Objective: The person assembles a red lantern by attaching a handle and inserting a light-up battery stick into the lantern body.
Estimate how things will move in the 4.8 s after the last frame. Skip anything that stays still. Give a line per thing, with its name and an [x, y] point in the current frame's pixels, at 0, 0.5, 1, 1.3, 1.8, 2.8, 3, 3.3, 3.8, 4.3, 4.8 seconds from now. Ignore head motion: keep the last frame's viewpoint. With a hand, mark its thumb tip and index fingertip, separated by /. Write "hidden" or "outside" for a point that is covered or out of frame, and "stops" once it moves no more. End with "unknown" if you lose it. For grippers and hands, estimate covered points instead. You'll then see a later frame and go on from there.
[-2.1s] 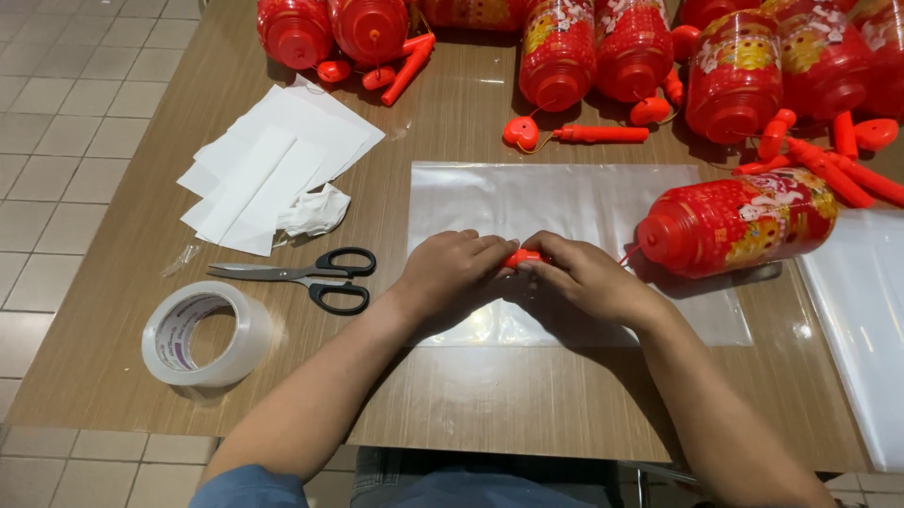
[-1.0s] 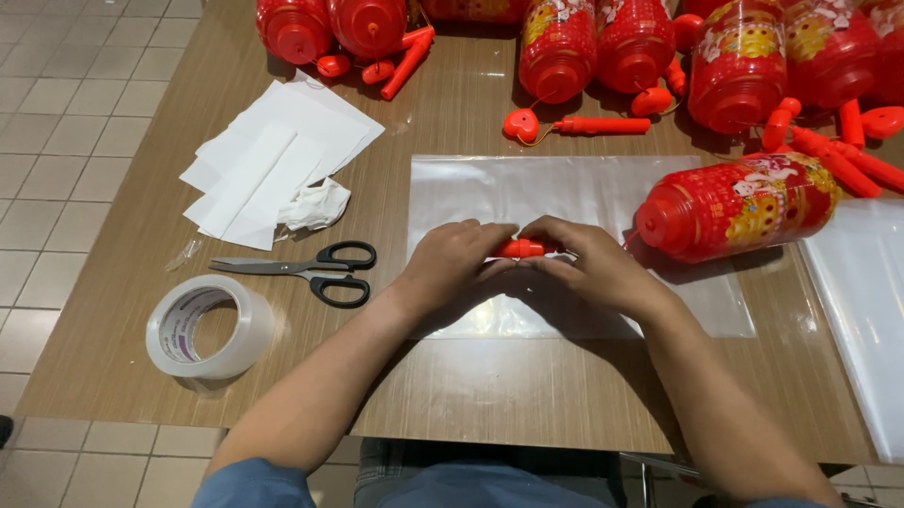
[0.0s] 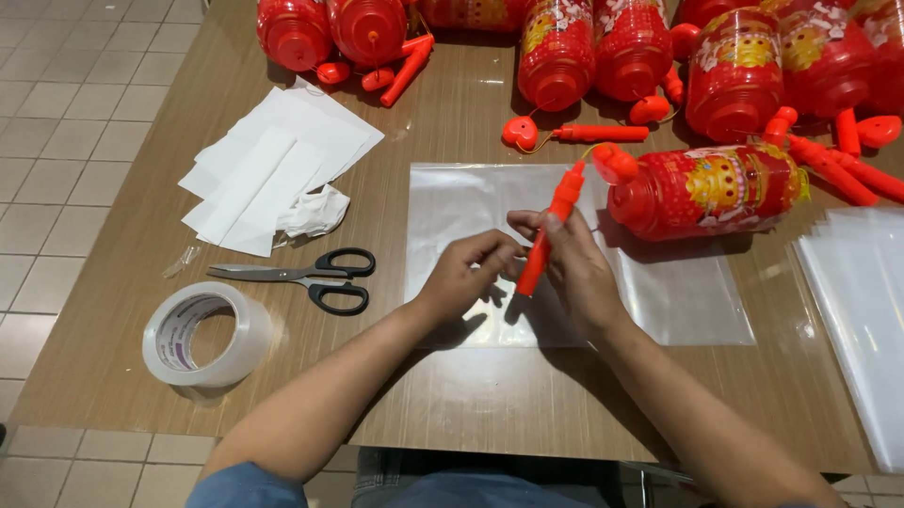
red lantern with yellow tassel: [706, 190] [714, 203] [683, 193] [659, 193] [649, 194] [644, 194] [640, 192] stops
red tube handle: [544, 246] [560, 245] [532, 243] [522, 247] [520, 246] [508, 250] stops
red handle cap on cord with heart charm: [572, 181] [559, 181] [516, 186] [499, 200] [495, 202] [481, 208] stops
left hand: [510, 243]/[520, 251] [480, 223]/[503, 246] [470, 217]/[502, 237] [468, 215]/[502, 237] [469, 214]/[504, 237] [466, 208]/[503, 212] [482, 211]/[508, 205] stops
right hand: [558, 221]/[539, 226] [570, 212]/[539, 227] [534, 231]/[510, 215] [524, 235]/[500, 224] [522, 238]/[497, 235] [515, 246]/[489, 230] stops

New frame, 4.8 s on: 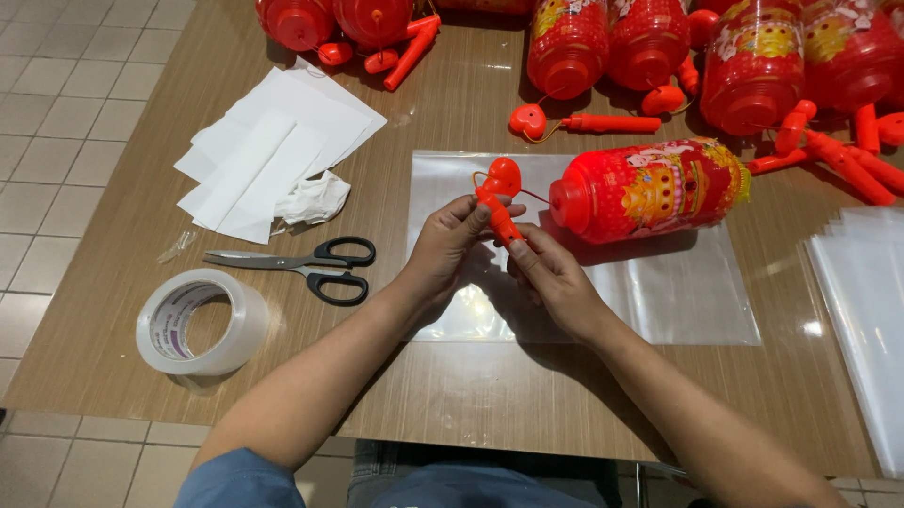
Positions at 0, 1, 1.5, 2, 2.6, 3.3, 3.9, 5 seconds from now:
red lantern with yellow tassel: [650, 189] [646, 191] [646, 190] [636, 186] [635, 188] [632, 187] [632, 185] [619, 185]
red handle cap on cord with heart charm: [487, 199] [503, 198] [490, 200] [486, 199] [484, 199] [479, 201] [477, 198] [463, 190]
left hand: [491, 199]/[510, 193] [435, 181]/[492, 177] [491, 198]/[512, 186] [497, 202]/[508, 198] [498, 200]/[500, 197] [499, 198]/[490, 204] [499, 199]/[485, 210] [479, 185]/[473, 191]
right hand: [519, 243]/[493, 229] [532, 231]/[507, 243] [518, 242]/[494, 244] [503, 252]/[490, 258] [509, 247]/[500, 258] [505, 251]/[514, 236] [502, 250]/[513, 238] [506, 253]/[518, 244]

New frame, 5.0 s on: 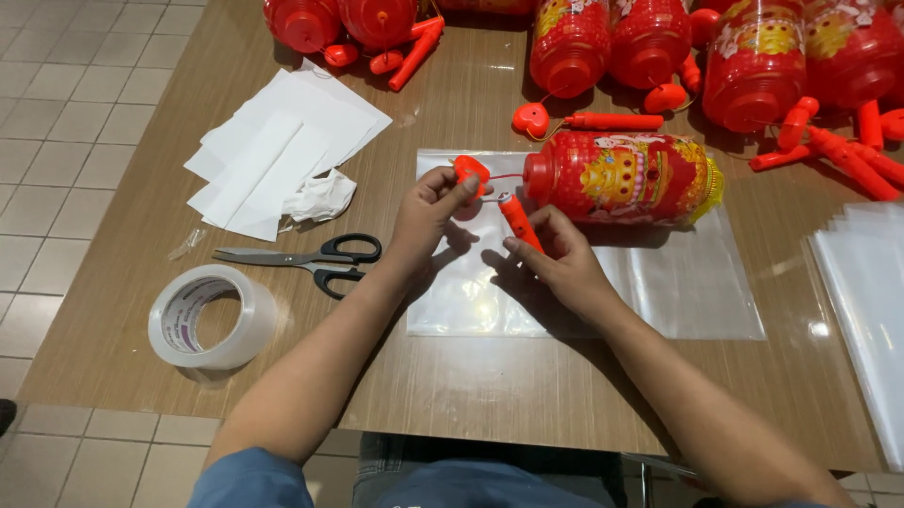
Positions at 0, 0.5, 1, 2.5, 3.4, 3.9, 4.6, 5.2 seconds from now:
red tube handle: [521, 229] [546, 212] [533, 230] [641, 168] [603, 187] [599, 189] [531, 256] [542, 248]
red handle cap on cord with heart charm: [468, 185] [479, 252] [436, 248] stops
blue and white battery: hidden hidden hidden [487, 273] [378, 180] stops
blue and white battery: hidden hidden hidden [521, 237] hidden hidden [497, 240] [425, 197]
left hand: [484, 180]/[478, 186] [502, 240]/[471, 256] [468, 199]/[540, 223] [507, 216]/[548, 219] [390, 186]/[373, 191] [390, 168]/[365, 165] [434, 189]/[484, 199] [517, 260]/[518, 240]
right hand: [510, 247]/[522, 238] [536, 217]/[541, 209] [539, 244]/[538, 210] [624, 181]/[622, 159] [588, 197]/[587, 177] [586, 200]/[585, 180] [499, 277]/[502, 248] [514, 262]/[522, 245]

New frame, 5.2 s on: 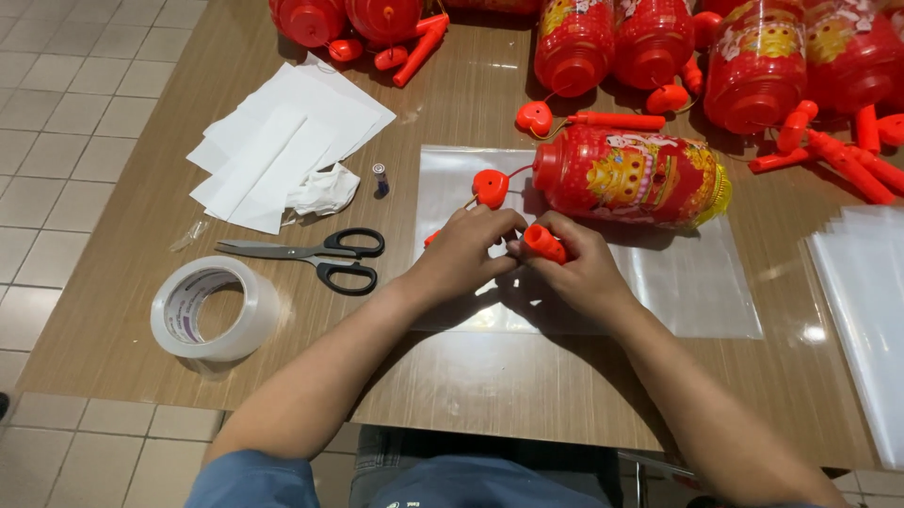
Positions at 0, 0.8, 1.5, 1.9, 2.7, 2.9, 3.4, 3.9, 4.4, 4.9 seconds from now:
red lantern with yellow tassel: [630, 176] [630, 176] [630, 176] [630, 176] [631, 146] [632, 155] [634, 170] stops
red tube handle: [545, 244] [547, 245] [546, 241] [548, 225] [521, 234] [521, 233] [530, 225] [534, 218] [529, 215] [523, 207]
red handle cap on cord with heart charm: [431, 240] [431, 240] [431, 240] [431, 240] [483, 194] [488, 191] [494, 187] [492, 186] [491, 183] [484, 174]
blue and white battery: [430, 191] [362, 151] [367, 160] stops
left hand: [520, 256]/[522, 236] [371, 156]/[361, 149] [373, 170]/[365, 151] [417, 179]/[410, 156] [478, 170]/[488, 181] [478, 171]/[480, 176] [485, 176]/[479, 169] [494, 181]/[482, 171] [492, 180]/[483, 165] [483, 175]/[475, 160]
right hand: [517, 258]/[526, 241] [518, 259]/[524, 241] [521, 258]/[526, 247] [521, 246]/[534, 216] [514, 251]/[521, 226] [516, 249]/[523, 224] [523, 241]/[532, 214] [529, 233]/[535, 204] [531, 226]/[524, 210] [536, 222]/[528, 214]

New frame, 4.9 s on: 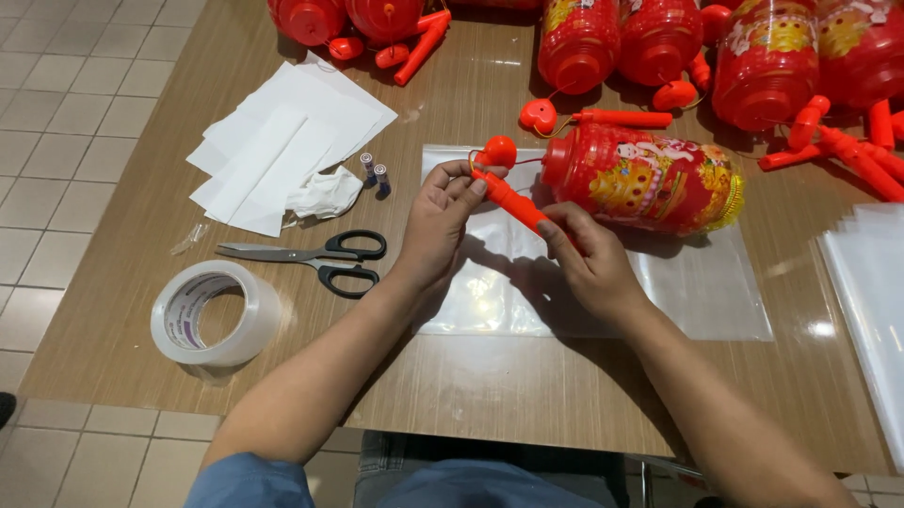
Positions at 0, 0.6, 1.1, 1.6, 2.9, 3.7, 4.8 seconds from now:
red tube handle: [527, 212] [536, 220] [533, 217] [533, 219] [517, 213] [517, 220] [460, 241]
red handle cap on cord with heart charm: [487, 181] [483, 179] [482, 179] [482, 182] [479, 181] [478, 182] [462, 181]
left hand: [486, 180]/[478, 163] [476, 177]/[470, 159] [472, 174]/[467, 159] [473, 177]/[470, 162] [470, 175]/[466, 163] [471, 178]/[467, 167] [485, 189]/[478, 200]
right hand: [540, 227]/[532, 219] [529, 243]/[551, 212] [529, 240]/[548, 215] [534, 238]/[545, 223] [540, 229]/[520, 238] [525, 243]/[512, 245] [620, 228]/[669, 137]

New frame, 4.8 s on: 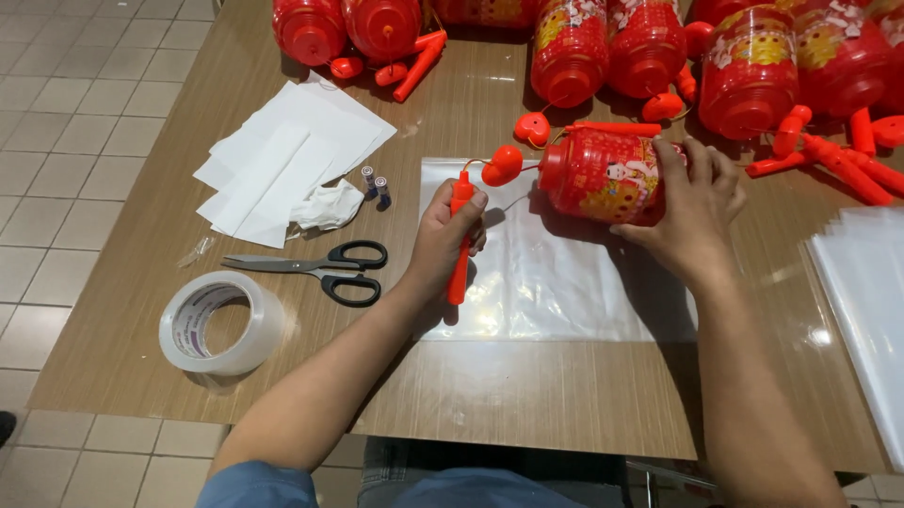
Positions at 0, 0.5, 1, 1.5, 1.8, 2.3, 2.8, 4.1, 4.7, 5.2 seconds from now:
red lantern with yellow tassel: [621, 178] [591, 166] [573, 224] [578, 237] [578, 240] [631, 218] [657, 221] stops
red tube handle: [460, 247] [465, 237] [482, 272] [471, 285] [458, 295] [471, 250] [471, 250] [461, 262] [488, 262] [511, 262]
red handle cap on cord with heart charm: [462, 189] [451, 184] [485, 216] [488, 237] [480, 243] [503, 221] [503, 221] hidden hidden [522, 256]
crumpled white cloth: [326, 206] [326, 206] [326, 206] [326, 206] [326, 206] [339, 201] [324, 173] [524, 248] [521, 262] [504, 261]
left hand: [484, 197]/[477, 208] [488, 201]/[473, 193] [505, 230]/[487, 230] [501, 251]/[477, 247] [495, 238]/[466, 242] [358, 196]/[336, 182] [324, 183]/[311, 170] [528, 283]/[516, 257] [520, 288]/[508, 266] [521, 292]/[493, 261]
right hand: [614, 233]/[658, 146] [577, 228]/[635, 149] [556, 227]/[591, 221] [567, 203]/[595, 202] [575, 205]/[602, 202] [656, 187]/[668, 192] [573, 221]/[577, 202] [524, 269]/[525, 234] [522, 270]/[523, 239] [522, 262]/[517, 255]

